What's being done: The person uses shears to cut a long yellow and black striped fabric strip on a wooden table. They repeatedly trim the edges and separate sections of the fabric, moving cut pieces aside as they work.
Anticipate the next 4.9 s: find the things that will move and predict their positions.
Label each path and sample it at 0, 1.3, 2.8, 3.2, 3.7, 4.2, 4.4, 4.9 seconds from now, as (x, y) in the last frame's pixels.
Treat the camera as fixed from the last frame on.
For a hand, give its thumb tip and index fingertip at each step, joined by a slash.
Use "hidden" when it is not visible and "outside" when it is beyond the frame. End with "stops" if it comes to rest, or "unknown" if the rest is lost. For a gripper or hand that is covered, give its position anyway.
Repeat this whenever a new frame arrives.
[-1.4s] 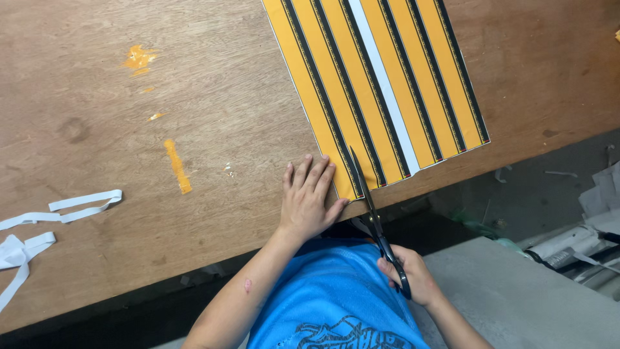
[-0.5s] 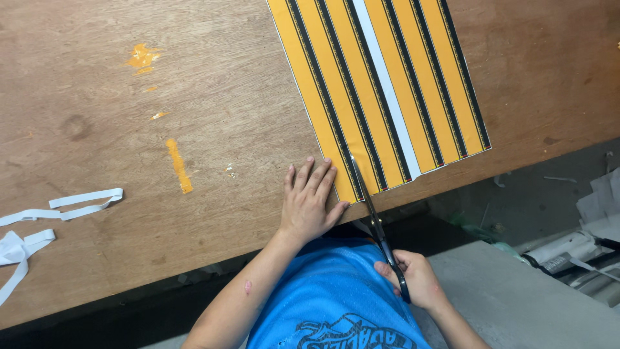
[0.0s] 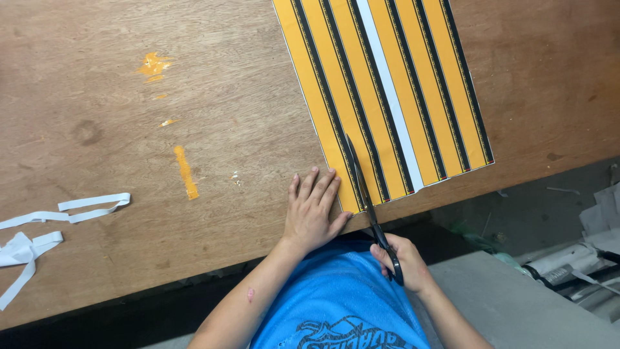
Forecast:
large black shears: (371, 210) (367, 196) (355, 155) (353, 155) (352, 138) (347, 127) (346, 124) (342, 106)
left hand: (348, 213)/(335, 177) (339, 170)/(323, 124) (338, 169)/(318, 120) (337, 167)/(318, 119) (337, 168)/(318, 120) (335, 161)/(318, 114) (333, 154)/(317, 109) (317, 74)/(297, 17)
right hand: (371, 246)/(379, 258) (367, 233)/(375, 247) (355, 191)/(361, 204) (350, 193)/(359, 207) (351, 171)/(356, 187) (345, 163)/(352, 177) (344, 161)/(352, 175) (340, 141)/(347, 158)

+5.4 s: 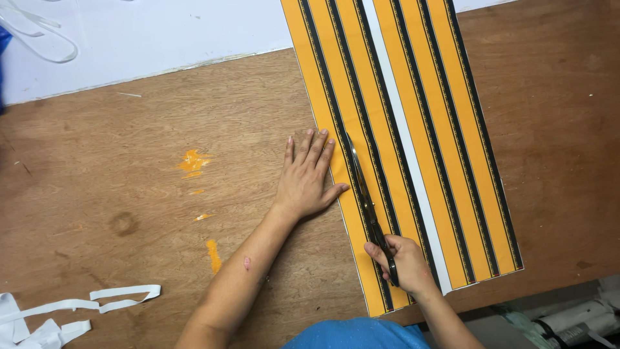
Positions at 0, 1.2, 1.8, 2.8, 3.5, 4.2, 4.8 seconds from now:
large black shears: (366, 207) (362, 176) (355, 144) (346, 107) (341, 89) (340, 80) (331, 54)
left hand: (347, 185)/(329, 137) (349, 184)/(327, 135) (348, 182)/(327, 133) (320, 75)/(299, 29) (319, 72)/(297, 26) stops
right hand: (365, 245)/(375, 260) (358, 211)/(365, 226) (351, 176)/(361, 196) (344, 137)/(354, 159) (338, 118)/(352, 142) (333, 113)/(348, 135) (326, 79)/(343, 106)

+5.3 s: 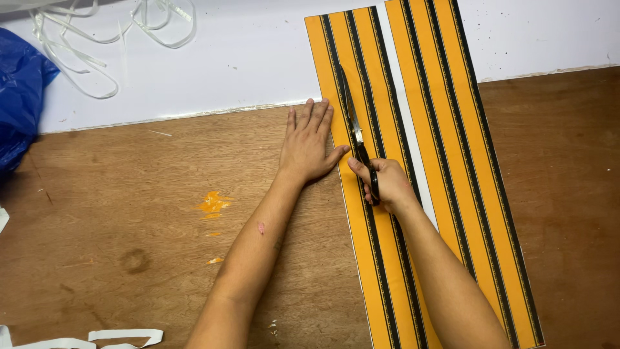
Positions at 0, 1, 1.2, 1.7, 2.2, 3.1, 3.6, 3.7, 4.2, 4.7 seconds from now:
large black shears: (357, 136) (354, 110) (353, 100) (349, 84) (348, 79) (368, 104) outside outside outside outside
narrow yellow and black fabric strip: (353, 182) (353, 182) (353, 182) (353, 182) (353, 182) (351, 185) (173, 237) (171, 252) (198, 278) (198, 278)
left hand: (346, 146)/(328, 106) (346, 143)/(328, 102) (347, 144)/(327, 102) (346, 142)/(327, 99) (347, 145)/(328, 103) (344, 145)/(331, 121) (148, 205)/(123, 204) (177, 223)/(139, 214) outside/(412, 327) outside/(405, 330)
right hand: (349, 161)/(363, 181) (345, 133)/(354, 153) (346, 117)/(361, 144) (341, 102)/(357, 126) (341, 95)/(357, 122) (367, 137)/(376, 159) outside outside outside outside

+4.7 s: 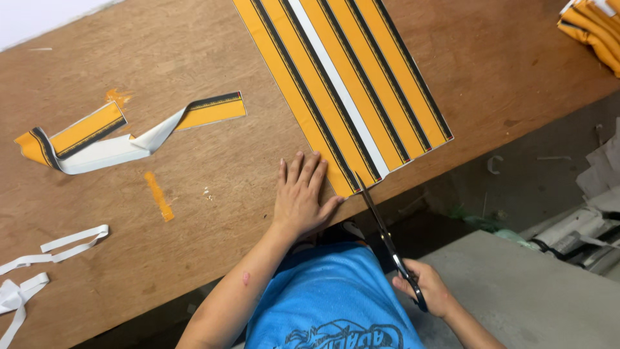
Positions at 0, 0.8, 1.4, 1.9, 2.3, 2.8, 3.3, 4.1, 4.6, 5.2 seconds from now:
large black shears: (387, 238) (387, 238) (390, 240) (375, 218) (375, 218) (373, 211) (364, 196) (354, 179) (354, 175) (349, 170)
left hand: (341, 197)/(322, 159) (344, 199)/(323, 161) (343, 199)/(323, 161) (341, 201)/(322, 161) (342, 200)/(320, 159) (341, 201)/(321, 160) (340, 199)/(319, 160) (339, 201)/(319, 162) (338, 199)/(319, 160) (317, 144)/(296, 106)
right hand: (392, 278)/(404, 283) (392, 277)/(408, 287) (397, 281)/(412, 291) (383, 257)/(393, 266) (381, 256)/(394, 268) (378, 251)/(389, 260) (368, 232)/(381, 243) (359, 212)/(373, 226) (359, 207)/(371, 220) (356, 203)/(371, 217)

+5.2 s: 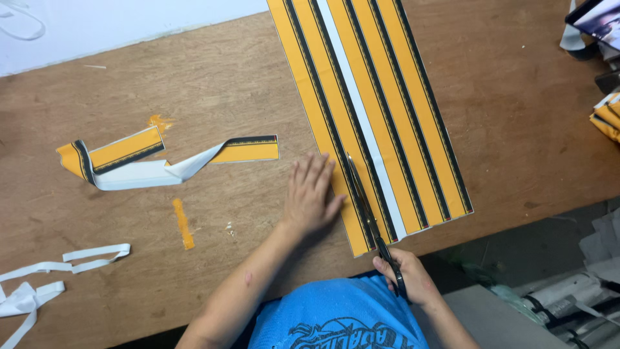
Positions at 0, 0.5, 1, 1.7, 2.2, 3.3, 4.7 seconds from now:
large black shears: (370, 223) (367, 203) (367, 205) (361, 180) (360, 182) (351, 151) (349, 122)
left hand: (345, 198)/(331, 159) (340, 183)/(325, 138) (340, 182)/(324, 139) (341, 183)/(323, 139) (341, 183)/(324, 139) (341, 181)/(324, 137) (329, 105)/(307, 54)
right hand: (373, 259)/(385, 274) (367, 238)/(377, 252) (365, 241)/(380, 256) (362, 216)/(370, 230) (358, 218)/(369, 232) (350, 184)/(359, 199) (348, 154)/(359, 172)

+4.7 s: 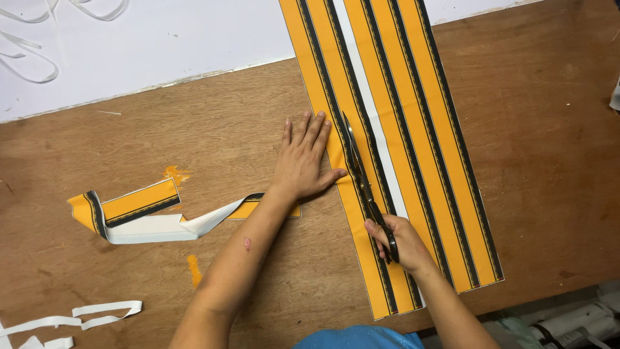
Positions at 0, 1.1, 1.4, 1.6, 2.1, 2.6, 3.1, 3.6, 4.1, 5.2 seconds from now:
large black shears: (365, 187) (355, 156) (356, 155) (356, 158) (351, 131) (351, 126) (349, 107) (347, 92) (346, 92) (337, 60)
left hand: (345, 171)/(325, 120) (346, 169)/(323, 117) (347, 167)/(322, 116) (347, 168)/(322, 116) (346, 164)/(323, 113) (345, 159)/(323, 108) (314, 49)/(304, 12) (313, 43)/(302, 9) (314, 42)/(302, 8) (315, 40)/(301, 3)
right hand: (364, 221)/(375, 239) (353, 188)/(365, 207) (354, 186)/(366, 206) (349, 190)/(367, 207) (348, 160)/(359, 181) (342, 161)/(357, 177) (347, 138)/(360, 161) (346, 124)/(360, 147) (337, 127)/(356, 146) (330, 92)/(345, 115)

